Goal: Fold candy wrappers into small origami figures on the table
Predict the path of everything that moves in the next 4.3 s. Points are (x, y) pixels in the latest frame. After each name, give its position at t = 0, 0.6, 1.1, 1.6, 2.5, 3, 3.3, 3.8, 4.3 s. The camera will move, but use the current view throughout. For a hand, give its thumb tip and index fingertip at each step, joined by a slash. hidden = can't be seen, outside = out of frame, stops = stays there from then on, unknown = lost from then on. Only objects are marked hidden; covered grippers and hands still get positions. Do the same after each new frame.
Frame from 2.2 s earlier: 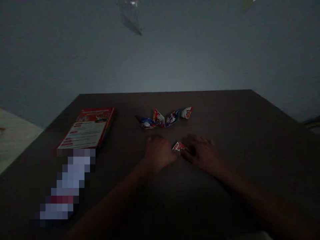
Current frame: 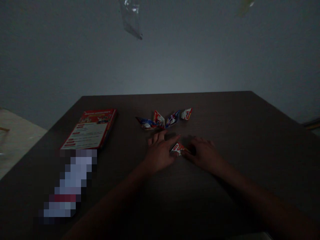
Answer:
left hand: (178, 154)/(180, 135) (177, 154)/(179, 137) (177, 154)/(180, 141) (177, 154)/(179, 142) (181, 153)/(180, 144) (183, 155)/(181, 145) (185, 155)/(182, 148) stops
right hand: (184, 151)/(190, 151) (192, 151)/(193, 150) (196, 152)/(194, 151) (194, 152)/(192, 154) (192, 148)/(191, 150) (190, 143)/(189, 144) (187, 145)/(186, 142) (185, 148)/(183, 139) (186, 148)/(183, 139)

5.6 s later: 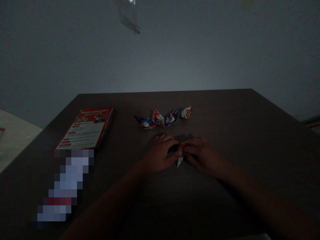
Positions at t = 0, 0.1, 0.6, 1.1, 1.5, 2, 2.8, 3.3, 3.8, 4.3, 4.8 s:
red and white folded paper wrapper: (181, 152) (182, 152) (185, 150) (185, 149) (185, 148) (185, 149) (185, 150) (180, 146) stops
left hand: (182, 153)/(181, 147) (180, 154)/(182, 147) (180, 153)/(178, 150) (180, 154)/(176, 151) (179, 153)/(175, 152) (181, 156)/(179, 153) (184, 158)/(186, 149) (181, 154)/(183, 146) (183, 155)/(181, 156) (182, 153)/(180, 157) (184, 154)/(184, 150)
right hand: (186, 155)/(181, 156) (187, 155)/(181, 156) (189, 151)/(184, 156) (189, 154)/(183, 159) (188, 159)/(177, 152) (185, 161)/(180, 156) (183, 172)/(177, 159) (186, 165)/(179, 147) (189, 150)/(185, 138) (190, 148)/(185, 141) (189, 146)/(184, 143)

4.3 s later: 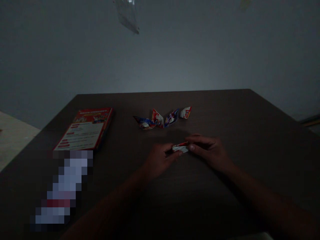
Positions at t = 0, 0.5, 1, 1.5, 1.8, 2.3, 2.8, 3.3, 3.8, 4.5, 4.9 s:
red and white folded paper wrapper: (181, 147) (180, 147) (179, 149) (178, 150) (177, 149) (177, 149) (176, 149) (175, 149) (175, 150) (175, 152) (176, 154)
left hand: (181, 153)/(179, 157) (183, 154)/(183, 150) (183, 152)/(183, 153) (183, 152)/(184, 150) (183, 152)/(183, 152) (184, 151)/(182, 152) (182, 148)/(182, 150) (182, 149)/(181, 151) (184, 151)/(181, 154) (184, 152)/(183, 155) (185, 154)/(183, 158)
right hand: (189, 148)/(184, 141) (188, 146)/(184, 143) (191, 142)/(188, 145) (186, 146)/(186, 152) (186, 146)/(184, 152) (184, 147)/(184, 150) (187, 144)/(186, 154) (184, 150)/(183, 153) (184, 150)/(185, 156) stops

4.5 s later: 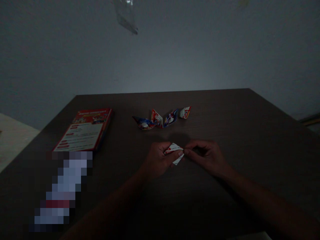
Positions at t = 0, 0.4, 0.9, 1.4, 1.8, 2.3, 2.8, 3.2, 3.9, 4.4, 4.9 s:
red and white folded paper wrapper: (174, 152) (176, 154) (176, 154) (176, 155) (177, 156) (178, 158) (178, 158) (179, 159) (178, 158) (178, 147) (178, 149)
left hand: (183, 152)/(183, 155) (184, 154)/(183, 158) (185, 155)/(182, 160) (186, 156)/(183, 161) (187, 157)/(182, 163) (188, 159)/(181, 165) (189, 160)/(181, 166) (189, 161)/(180, 167) (188, 163)/(180, 167) (184, 155)/(182, 158) (184, 157)/(183, 160)
right hand: (185, 151)/(185, 154) (185, 152)/(186, 156) (185, 153)/(186, 157) (185, 153)/(185, 156) (185, 153)/(185, 156) (185, 154)/(188, 157) (185, 154)/(186, 157) (184, 154)/(187, 158) (185, 153)/(187, 156) (190, 146)/(192, 151) (190, 149)/(189, 150)

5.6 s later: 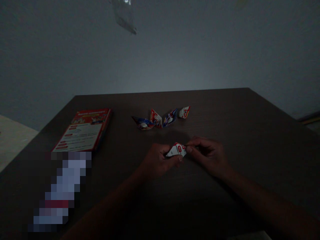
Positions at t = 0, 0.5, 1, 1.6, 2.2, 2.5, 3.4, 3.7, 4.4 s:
red and white folded paper wrapper: (177, 150) (177, 151) (178, 153) (179, 154) (179, 154) (178, 149) (179, 147) (179, 144) (179, 144)
left hand: (182, 158)/(181, 161) (183, 159)/(180, 163) (184, 160)/(182, 164) (186, 163)/(184, 167) (186, 163)/(182, 167) (184, 157)/(181, 160) (182, 156)/(178, 158) (178, 150)/(176, 152) (175, 145)/(175, 150)
right hand: (187, 149)/(185, 150) (186, 149)/(185, 152) (186, 150)/(184, 153) (185, 150)/(185, 154) (184, 149)/(183, 152) (183, 143)/(182, 146) (185, 141)/(183, 144) (188, 139)/(187, 142) (188, 141)/(185, 140)

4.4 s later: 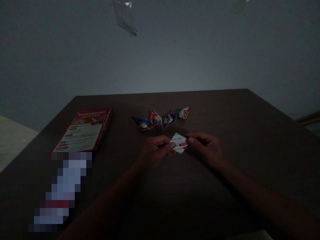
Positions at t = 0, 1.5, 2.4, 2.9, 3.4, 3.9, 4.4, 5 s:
red and white folded paper wrapper: (179, 143) (182, 151) (186, 158) (183, 156) (179, 162) (180, 161) (177, 157) (177, 150)
left hand: (175, 144)/(175, 150) (180, 152)/(180, 156) (183, 157)/(181, 162) (180, 150)/(179, 154) (181, 153)/(178, 159) (182, 149)/(178, 158) (179, 144)/(176, 154) (175, 141)/(173, 151)
right hand: (188, 140)/(185, 140) (185, 145)/(183, 147) (184, 146)/(187, 153) (186, 146)/(191, 154) (184, 155)/(189, 165) (183, 153)/(190, 163) (179, 152)/(180, 158) (178, 158)/(177, 149)

